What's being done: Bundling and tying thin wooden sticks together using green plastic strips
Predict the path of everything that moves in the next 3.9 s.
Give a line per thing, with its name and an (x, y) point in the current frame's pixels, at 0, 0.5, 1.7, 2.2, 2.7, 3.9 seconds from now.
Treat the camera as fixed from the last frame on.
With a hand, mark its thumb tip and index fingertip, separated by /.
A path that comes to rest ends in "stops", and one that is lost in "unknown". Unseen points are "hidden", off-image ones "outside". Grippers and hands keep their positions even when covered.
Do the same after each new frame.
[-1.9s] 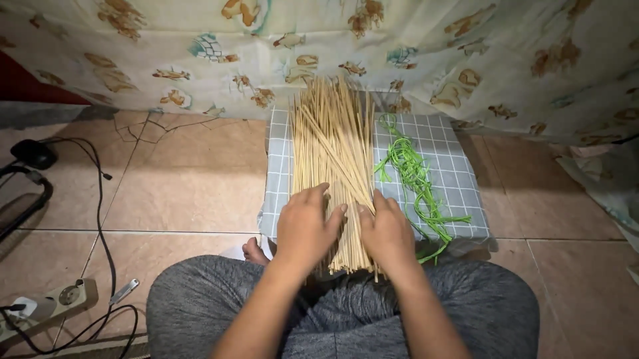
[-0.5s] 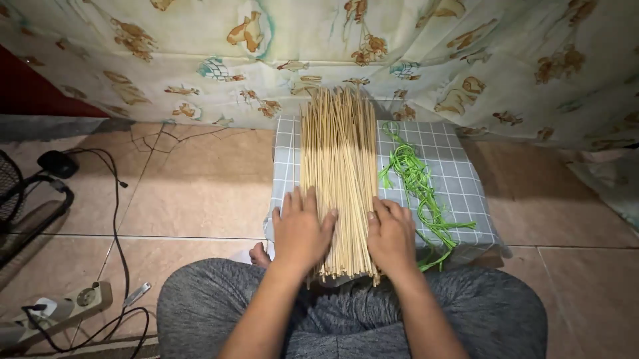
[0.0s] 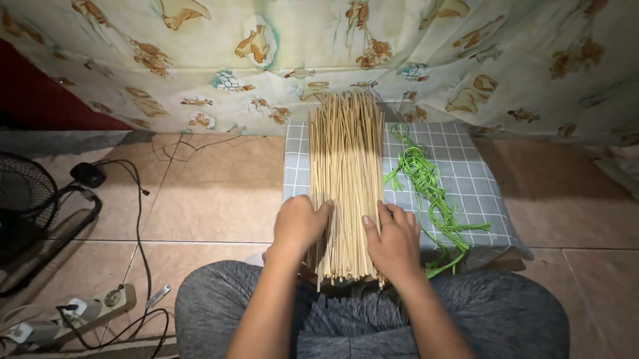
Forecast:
bundle of thin wooden sticks: (318, 194) (324, 194) (315, 186) (311, 184) (314, 181) (326, 171)
left hand: (328, 205)/(309, 211) (328, 206)/(315, 207) (321, 198)/(305, 187) (329, 199)/(314, 190) (332, 203)/(318, 188) (344, 195)/(342, 187)
right hand: (365, 216)/(378, 205) (365, 217)/(376, 204) (368, 220)/(378, 206) (369, 222)/(378, 207) (336, 255)/(336, 228) (339, 208)/(333, 184)

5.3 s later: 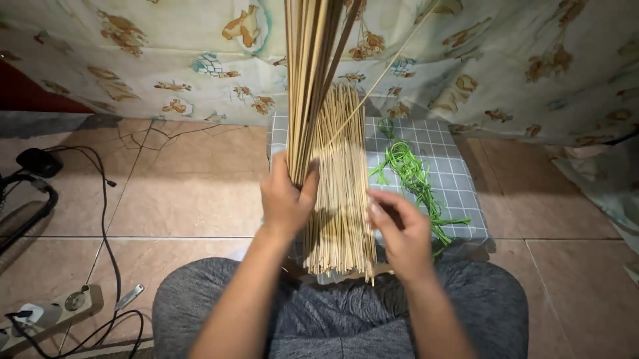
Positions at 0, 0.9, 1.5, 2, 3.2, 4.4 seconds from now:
bundle of thin wooden sticks: (306, 105) (289, 104) (292, 101) (292, 109) (313, 118) (334, 100)
small bunch of wooden sticks: hidden hidden (371, 188) (385, 190) hidden hidden
left hand: (317, 163)/(303, 161) (308, 164)/(303, 169) (306, 166)/(307, 170) (319, 167)/(327, 174) (333, 179)/(329, 159) (314, 181)/(317, 184)
right hand: (372, 209)/(370, 192) (382, 215)/(380, 207) (365, 228)/(373, 213) (390, 222)/(393, 210) (430, 218)/(437, 197) (407, 212)/(403, 204)

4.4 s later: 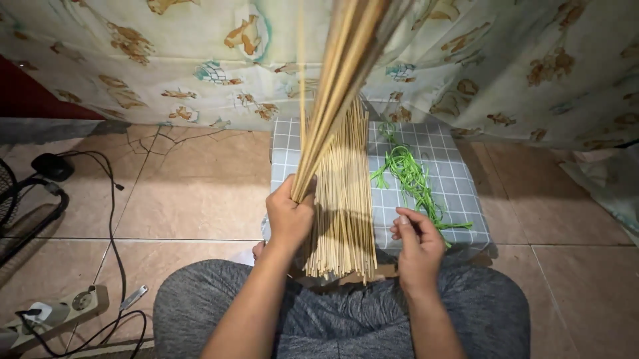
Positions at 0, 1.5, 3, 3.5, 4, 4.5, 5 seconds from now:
bundle of thin wooden sticks: (329, 110) (336, 123) (296, 118) (281, 112) (275, 113) (333, 134) (293, 142)
green plastic strip: hidden hidden (399, 149) (437, 175) (395, 195) (358, 217) (348, 208)
left hand: (310, 188)/(314, 191) (321, 203)/(326, 193) (327, 172)/(326, 181) (309, 167)/(306, 187) (306, 164)/(303, 189) (341, 207)/(336, 217) (335, 195)/(340, 211)
right hand: (402, 218)/(399, 211) (364, 191)/(380, 135) (472, 137)/(460, 127) unknown

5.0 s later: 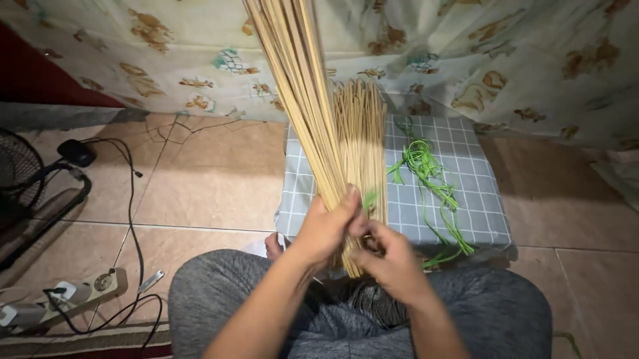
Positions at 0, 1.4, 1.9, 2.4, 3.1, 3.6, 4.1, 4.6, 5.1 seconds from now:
bundle of thin wooden sticks: (313, 135) (208, 221) (203, 255) (221, 269) (223, 277) (256, 283) (270, 260) (206, 241) (227, 295)
green plastic strip: (368, 204) (389, 233) (435, 220) (450, 221) (455, 228) (465, 240) (413, 225) (411, 244) (461, 281)
left hand: (356, 191)/(360, 207) (372, 301)/(342, 285) (380, 317)/(370, 243) (413, 319)/(403, 259) (413, 334)/(407, 261) (439, 343)/(414, 319) (423, 257)/(420, 241) (392, 229)/(382, 211) (439, 320)/(442, 265)
right hand: (356, 254)/(351, 234) (362, 279)/(369, 268) (543, 316)/(403, 228) (519, 297)/(417, 240) (458, 263)/(434, 253) (475, 246)/(464, 205) (419, 285)/(401, 275) (449, 324)/(441, 309) (443, 256)/(425, 241)

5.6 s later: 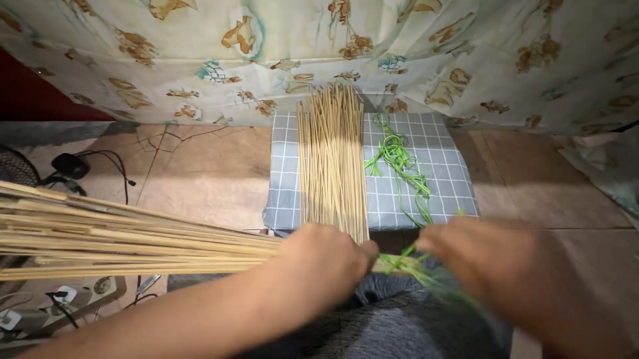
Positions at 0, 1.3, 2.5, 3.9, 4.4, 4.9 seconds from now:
bundle of thin wooden sticks: (205, 249) (205, 261) (226, 239) (241, 280) (322, 306) (332, 279)
green plastic strip: (396, 263) (389, 241) (397, 247) (410, 326) (389, 230) (378, 224)
left hand: (347, 271)/(352, 252) (354, 250)/(350, 236) (365, 246)/(359, 237) (378, 327)/(368, 311) (381, 229)/(391, 249) (382, 207)/(391, 218)
right hand: (433, 247)/(428, 243) (396, 315)/(394, 317) (396, 315)/(391, 317) (413, 282)/(409, 287) (396, 251)/(400, 250) (388, 239)/(394, 243)

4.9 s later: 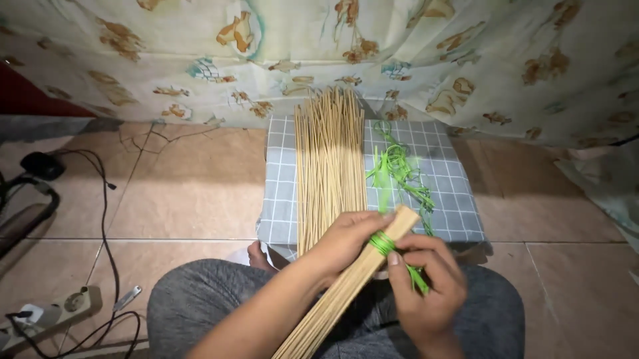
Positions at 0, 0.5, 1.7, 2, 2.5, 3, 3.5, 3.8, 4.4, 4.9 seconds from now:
bundle of thin wooden sticks: (332, 304) (341, 302) (329, 322) (326, 314) stops
green plastic strip: (382, 243) (382, 237) (393, 252) (393, 252) (378, 256) (376, 257) (377, 254) (369, 241) (381, 257) (373, 250)
left hand: (386, 225)/(395, 236) (375, 207)/(373, 217) (398, 246)/(396, 240) (385, 251)/(403, 227) (375, 237)/(382, 225) (352, 234)/(362, 235) (360, 228)/(366, 228) (351, 233)/(364, 202) (353, 240)/(358, 239) (365, 232)/(366, 243)
right hand: (393, 260)/(400, 266) (401, 240)/(404, 249) (369, 245)/(377, 228) (373, 245)/(377, 230) (376, 245)/(376, 232) (373, 241)/(367, 236) (369, 240)/(366, 231) (366, 241)/(367, 233) (375, 244)/(373, 236) (376, 245)/(372, 238)

